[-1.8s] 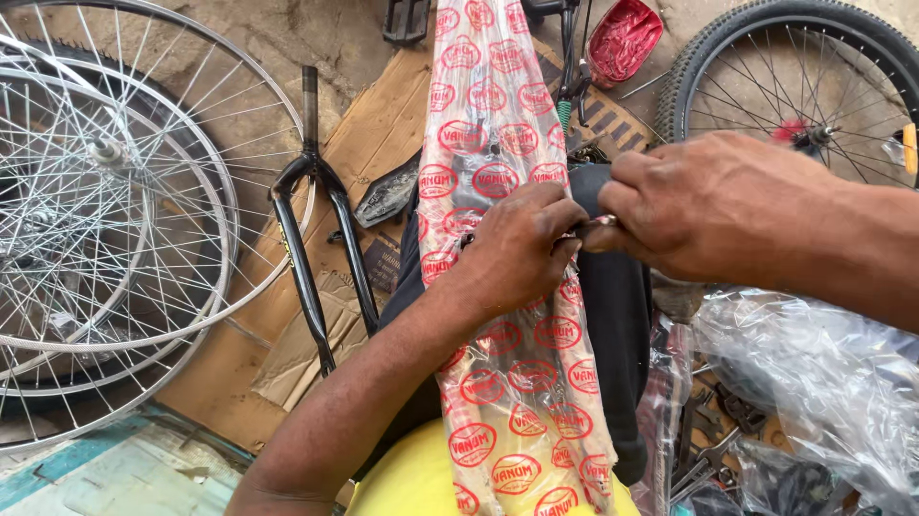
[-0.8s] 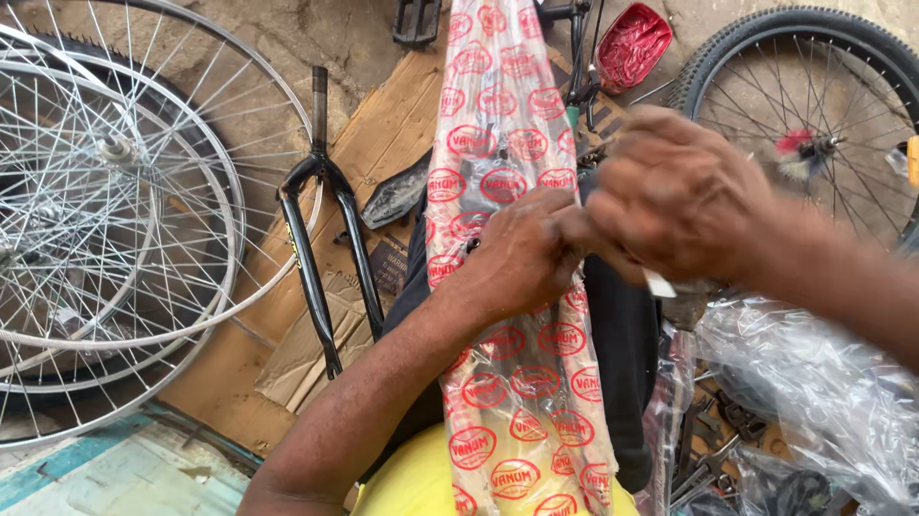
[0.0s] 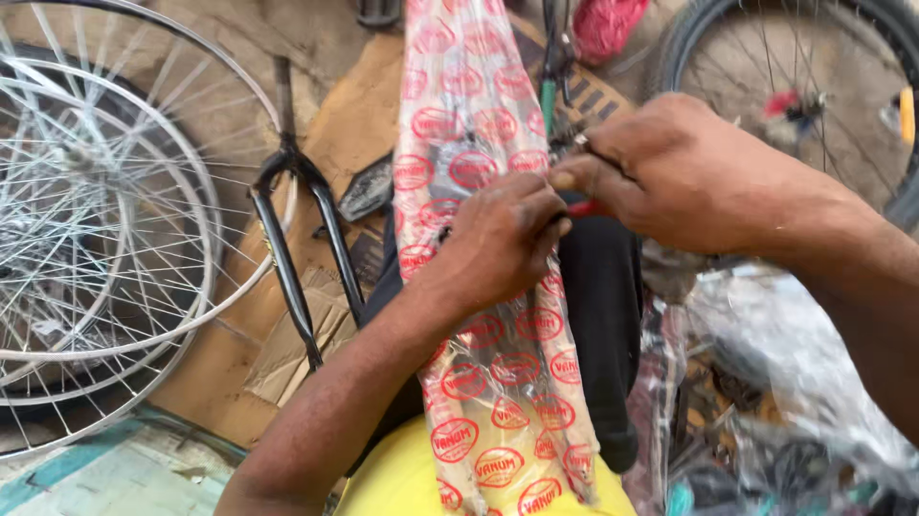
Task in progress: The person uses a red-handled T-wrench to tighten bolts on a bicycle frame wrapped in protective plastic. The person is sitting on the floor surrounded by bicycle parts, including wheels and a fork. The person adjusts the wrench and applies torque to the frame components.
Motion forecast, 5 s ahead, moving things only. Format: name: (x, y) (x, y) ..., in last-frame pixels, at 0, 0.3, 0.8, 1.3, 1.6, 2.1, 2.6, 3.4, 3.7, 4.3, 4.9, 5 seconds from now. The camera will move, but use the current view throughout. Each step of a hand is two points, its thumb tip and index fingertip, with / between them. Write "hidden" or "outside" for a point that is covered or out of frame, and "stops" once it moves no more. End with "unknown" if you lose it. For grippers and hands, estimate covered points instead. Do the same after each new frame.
red three-way hex wrench: (586, 205) (610, 193) (608, 207) (590, 197) (612, 208) (610, 225) (600, 205) (604, 205) (608, 209) (583, 200) (597, 205) (603, 207)
left hand: (567, 225)/(561, 215) (580, 220)/(574, 193) (572, 221)/(559, 213) (563, 226)/(563, 207) (570, 222)/(576, 193) (569, 228)/(555, 220) (566, 227)/(557, 218) (545, 222)/(545, 207) (543, 221)/(551, 198) (565, 229)/(560, 208) (564, 229)/(550, 221) (568, 226)/(554, 215)
right hand: (571, 181)/(582, 172) (558, 194)/(525, 133) (602, 248)/(600, 196) (565, 229)/(540, 164) (565, 185)/(568, 124) (621, 215)/(577, 195) (576, 196)/(616, 209) (632, 148)/(628, 136) (621, 211)/(599, 171) (573, 223)/(572, 171) (621, 149)/(636, 123) (613, 212)/(605, 189)

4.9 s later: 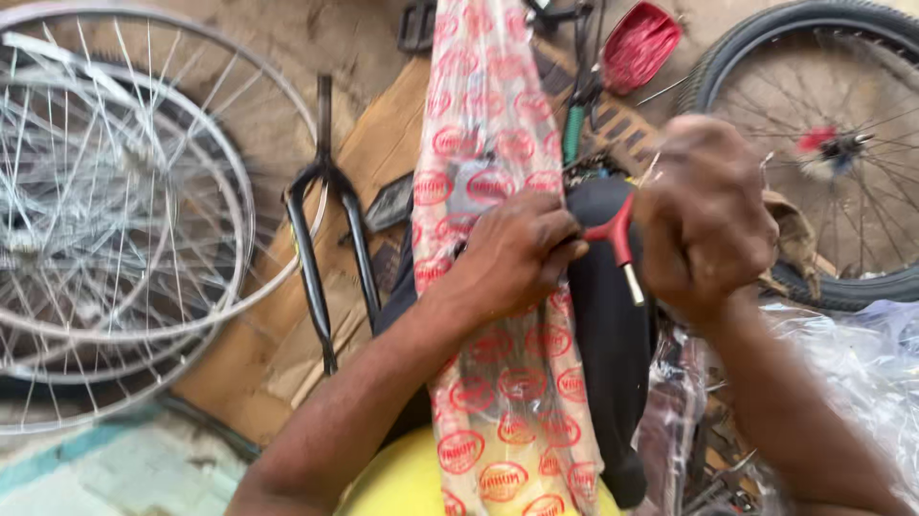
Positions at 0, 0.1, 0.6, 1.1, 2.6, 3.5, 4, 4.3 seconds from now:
red three-way hex wrench: (617, 231) (625, 233) (609, 233) (622, 226) (626, 229) (612, 219) (619, 233) (641, 204)
left hand: (584, 250)/(571, 241) (589, 248)/(576, 236) (589, 247)/(576, 241) (587, 238)/(578, 227) (589, 246)/(581, 230) (588, 240)/(584, 225) (581, 233)/(568, 232) (563, 241)/(580, 208)
right hand: (648, 176)/(664, 153) (635, 239)/(628, 215) (602, 221)/(621, 231) (581, 186)/(599, 122) (653, 172)/(718, 135) (578, 205)/(555, 147) (625, 219)/(619, 209) (628, 195)/(655, 201)

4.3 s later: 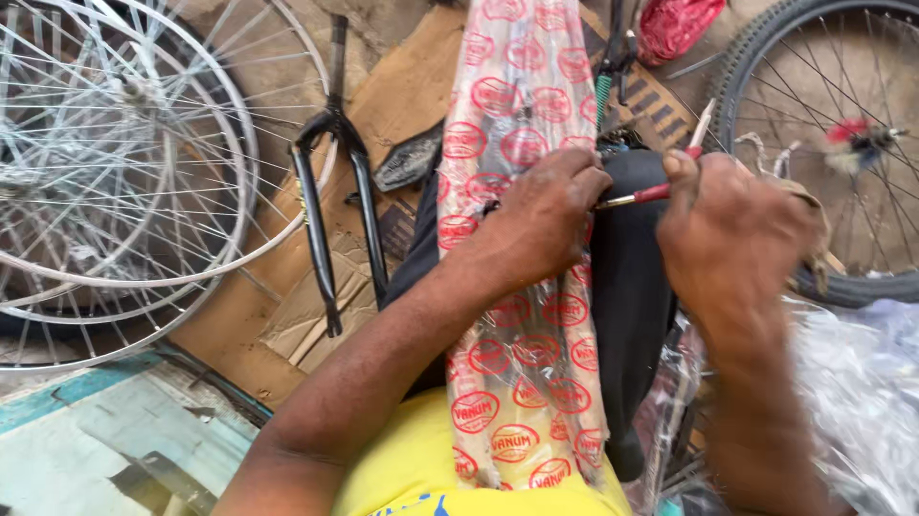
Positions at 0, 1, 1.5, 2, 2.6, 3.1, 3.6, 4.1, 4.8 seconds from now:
red three-way hex wrench: (666, 188) (661, 180) (635, 196) (647, 203) (642, 195) (652, 202) (630, 201) (659, 193) (636, 198)
left hand: (584, 223)/(603, 190) (583, 217)/(595, 203) (582, 210)/(596, 197) (592, 220)/(600, 200) (584, 210)/(599, 197) (599, 225)/(594, 203) (600, 213)/(598, 206) (608, 225)/(614, 193) (597, 215)/(598, 209)
right hand: (653, 178)/(680, 186) (654, 199)/(666, 162) (639, 219)/(644, 190) (614, 159)/(617, 120) (648, 199)/(685, 186) (614, 123)/(634, 89) (634, 211)/(645, 172) (640, 202)/(628, 138) (659, 206)/(720, 209)

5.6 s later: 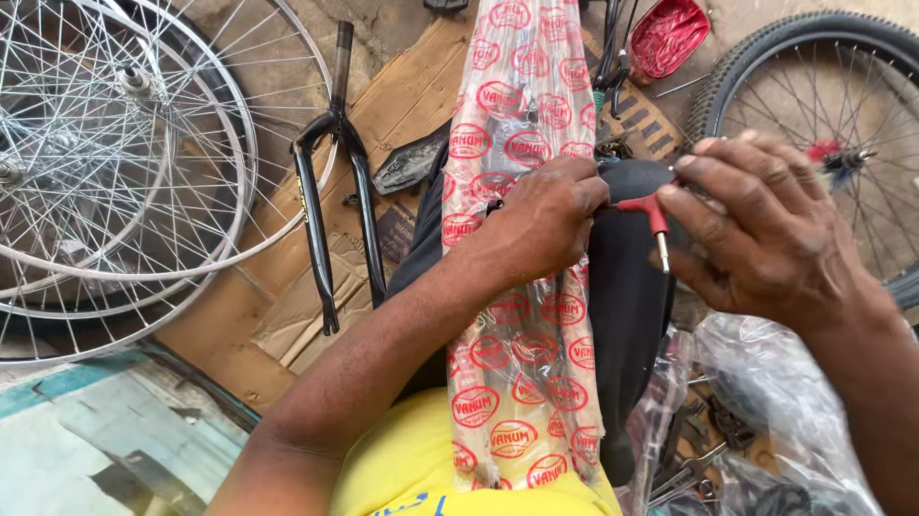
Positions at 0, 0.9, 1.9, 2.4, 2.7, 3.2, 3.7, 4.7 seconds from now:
left hand: (589, 211)/(596, 208) (601, 226)/(596, 216) (591, 209)/(593, 209) (588, 209)/(603, 201) (585, 205)/(602, 194) (576, 204)/(595, 190) (581, 205)/(600, 194) (583, 211)/(599, 194)
right hand: (665, 228)/(666, 194) (669, 220)/(673, 195) (673, 187)/(700, 162) (657, 202)/(686, 176) (655, 177)/(697, 219) (639, 198)/(664, 194) (642, 178)/(682, 219) (657, 195)/(663, 170)

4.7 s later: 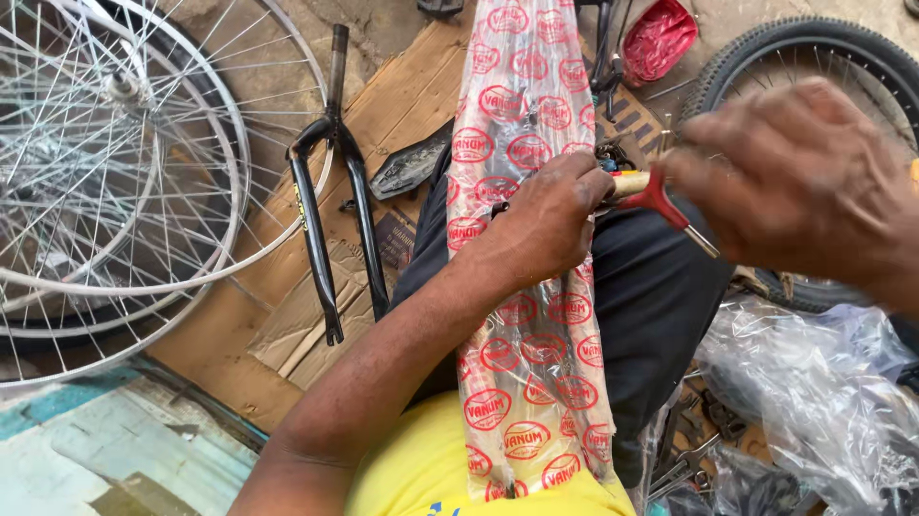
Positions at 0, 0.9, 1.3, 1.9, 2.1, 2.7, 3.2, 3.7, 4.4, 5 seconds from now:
red three-way hex wrench: (655, 196) (650, 192) (644, 199) (643, 187) (657, 178) (659, 184) (640, 199) (648, 202) (631, 185) (630, 181)
left hand: (586, 212)/(603, 197) (584, 206)/(597, 195) (584, 207)/(595, 194) (580, 204)/(595, 186) (580, 206)/(602, 184) (592, 210)/(594, 198) (586, 212)/(594, 199) (583, 208)/(586, 203) (569, 201)/(572, 190) (579, 200)/(576, 190)
right hand: (671, 199)/(675, 174) (640, 195)/(664, 198) (645, 225)/(646, 159) (699, 158)/(695, 141) (614, 166)/(623, 133) (672, 203)/(676, 149) (655, 209)/(617, 186) (697, 265)/(693, 247) (681, 273)/(646, 244) (677, 103)/(644, 85)

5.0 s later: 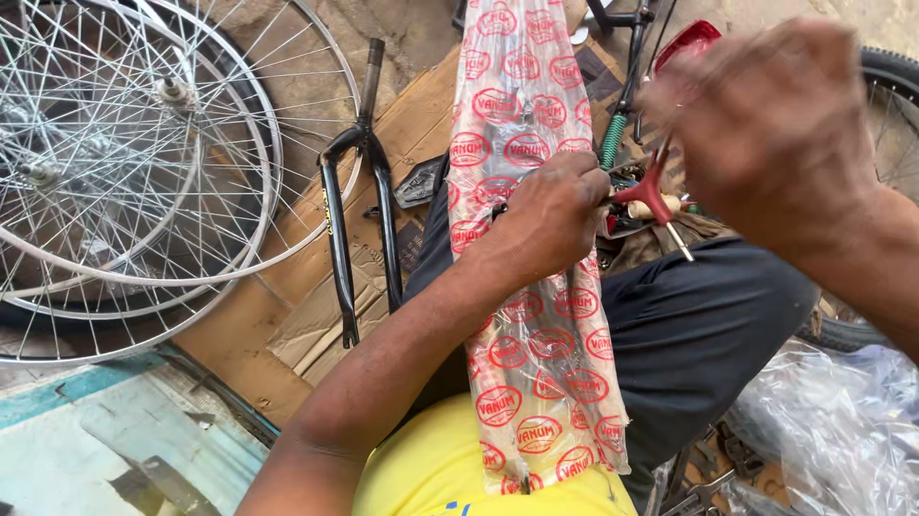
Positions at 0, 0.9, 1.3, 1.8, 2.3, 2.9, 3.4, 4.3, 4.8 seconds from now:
right hand: (697, 114)/(664, 97) (693, 276)/(641, 265) (727, 276)/(707, 267) (679, 276)/(647, 262) (690, 294)/(667, 289) (699, 290)/(662, 283) (697, 333)/(680, 326) (725, 163)/(713, 118) (649, 207)/(648, 152)

